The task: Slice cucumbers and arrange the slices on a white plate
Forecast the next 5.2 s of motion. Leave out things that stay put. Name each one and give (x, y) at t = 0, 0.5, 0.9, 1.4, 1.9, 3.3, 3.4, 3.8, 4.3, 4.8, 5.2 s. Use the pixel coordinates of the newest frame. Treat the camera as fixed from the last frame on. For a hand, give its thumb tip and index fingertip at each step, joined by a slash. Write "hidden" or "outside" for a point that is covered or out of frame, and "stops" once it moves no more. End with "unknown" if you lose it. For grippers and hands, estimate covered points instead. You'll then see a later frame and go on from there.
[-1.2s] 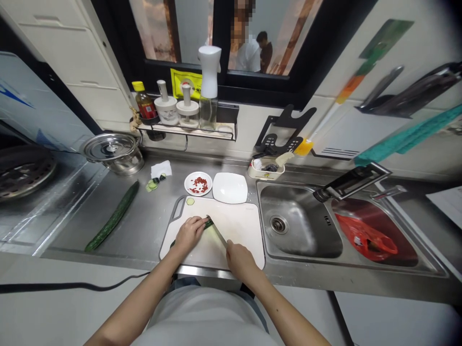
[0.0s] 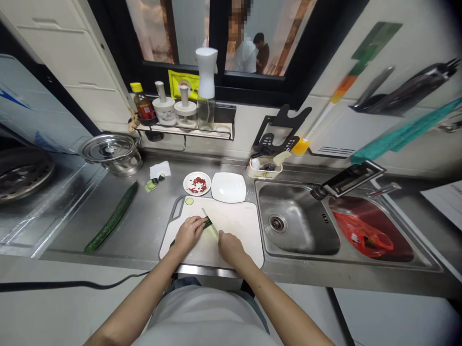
cut cucumber: (204, 225) (204, 225) (205, 225) (205, 225) (204, 226) (200, 230) (200, 229) (199, 228) (198, 230) (188, 230) (188, 230)
left hand: (204, 224)/(208, 219) (204, 224)/(208, 219) (204, 223)/(208, 219) (204, 223)/(208, 219) (204, 223)/(209, 219) (204, 221)/(209, 218) (204, 221)/(209, 218) (203, 221)/(209, 217) (201, 218)/(203, 212) (203, 216)/(201, 204) (208, 219)/(208, 214)
right hand: (224, 239)/(220, 239) (222, 238)/(219, 238) (222, 237)/(218, 237) (223, 237)/(218, 237) (221, 235)/(217, 234) (222, 232)/(218, 231) (222, 233)/(218, 232) (223, 236)/(219, 234) (224, 235)/(225, 232) (225, 239)/(225, 225) (229, 244)/(225, 230)

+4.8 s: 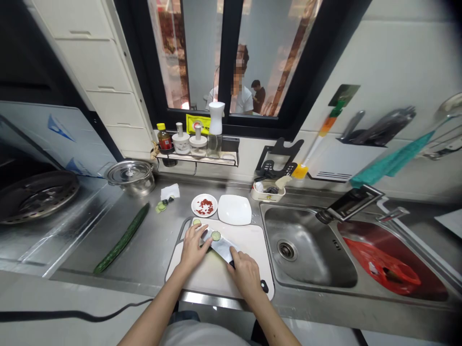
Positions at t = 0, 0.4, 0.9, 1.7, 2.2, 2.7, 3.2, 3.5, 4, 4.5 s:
kitchen knife: (224, 252) (225, 256) (233, 250) (235, 250) (234, 249) (236, 249) (228, 249) (226, 247) (223, 250) (222, 250)
cut cucumber: (202, 244) (202, 244) (202, 244) (202, 244) (202, 244) (202, 244) (208, 241) stops
cucumber slice: (216, 235) (214, 240) (195, 229) (196, 222) stops
left hand: (209, 237)/(207, 226) (214, 241)/(214, 235) (195, 227)/(194, 227) (196, 222)/(198, 221) (200, 223)/(199, 222) (204, 233)/(205, 230) (210, 246)/(213, 241) stops
right hand: (231, 263)/(230, 249) (235, 269)/(231, 254) (243, 269)/(241, 262) (243, 267)/(240, 265) (243, 266)/(239, 265) (242, 262)/(240, 265) (236, 261)/(234, 263) (235, 257)/(233, 261) (232, 262)/(230, 265) (231, 261)/(230, 265)

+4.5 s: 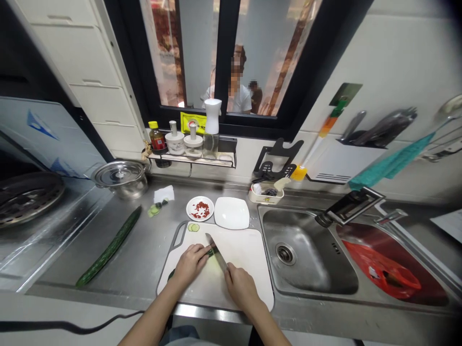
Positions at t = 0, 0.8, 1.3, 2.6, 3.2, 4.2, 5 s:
right hand: (228, 269)/(227, 272) (226, 267)/(225, 271) (226, 267)/(225, 270) (232, 282)/(228, 281) (227, 275)/(224, 275) (227, 274)/(223, 274) (224, 272)/(220, 272)

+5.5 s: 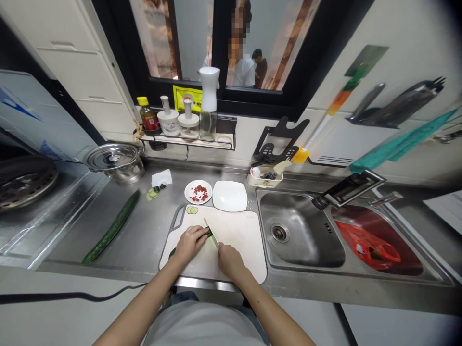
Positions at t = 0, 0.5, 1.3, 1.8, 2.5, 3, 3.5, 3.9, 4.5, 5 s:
kitchen knife: (214, 237) (211, 233) (215, 239) (212, 234) (218, 244) (224, 245) (229, 236) (228, 241) (232, 240) (232, 239)
cut cucumber: (204, 235) (203, 236) (204, 238) (204, 237) (204, 239) (202, 238) (193, 242) stops
cucumber slice: hidden hidden hidden hidden hidden hidden (221, 224) (213, 227) (194, 222) (193, 209)
left hand: (205, 236)/(210, 230) (205, 235)/(209, 230) (206, 235)/(210, 229) (206, 235)/(210, 229) (207, 236)/(211, 230) (206, 235)/(207, 224) (202, 219)/(201, 212) (215, 228)/(215, 221) (192, 221)/(194, 218) (195, 209)/(197, 206)
right hand: (222, 250)/(219, 250) (221, 246)/(216, 245) (228, 255)/(221, 251) (224, 246)/(218, 243) (230, 259)/(224, 254) (235, 260)/(232, 260) (243, 255)/(236, 240) (239, 254)/(232, 241) (245, 259)/(240, 244) (244, 258)/(239, 246)

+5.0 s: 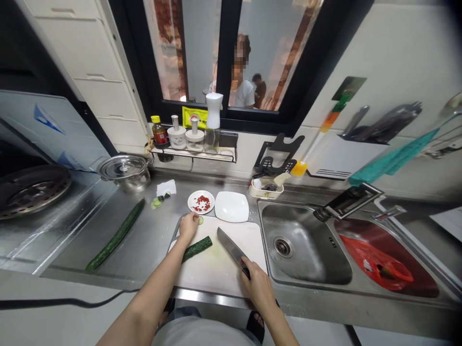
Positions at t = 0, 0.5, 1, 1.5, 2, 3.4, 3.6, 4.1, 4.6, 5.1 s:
kitchen knife: (233, 250) (232, 250) (236, 247) (224, 245) (217, 245) (219, 253) stops
cut cucumber: (195, 249) (195, 249) (195, 249) (201, 246) (204, 246) stops
left hand: (198, 218)/(199, 216) (198, 219)/(199, 221) (188, 220)/(189, 217) (203, 238)/(205, 238) (207, 243)/(211, 240) stops
right hand: (245, 270)/(241, 258) (243, 269)/(239, 257) (246, 265)/(242, 261) (232, 257)/(231, 258) (226, 256)/(225, 259) (231, 270)/(227, 269) (229, 267)/(225, 266) stops

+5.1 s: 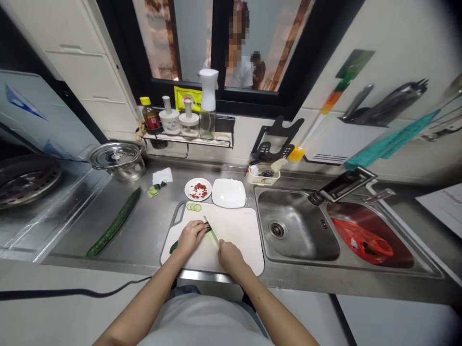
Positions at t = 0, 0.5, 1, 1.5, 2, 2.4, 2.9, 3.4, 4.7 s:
left hand: (206, 229)/(209, 227) (206, 228)/(209, 227) (206, 228)/(209, 226) (206, 228)/(208, 226) (206, 228)/(208, 226) (205, 228)/(208, 226) (205, 228)/(208, 226) (205, 228)/(208, 226) (202, 225)/(204, 219)
right hand: (224, 248)/(220, 247) (225, 250)/(221, 248) (223, 248)/(219, 246) (223, 249)/(219, 247) (224, 252)/(221, 249) (220, 243)/(216, 242) (226, 254)/(222, 253) (222, 246)/(218, 245) (233, 249)/(231, 249)

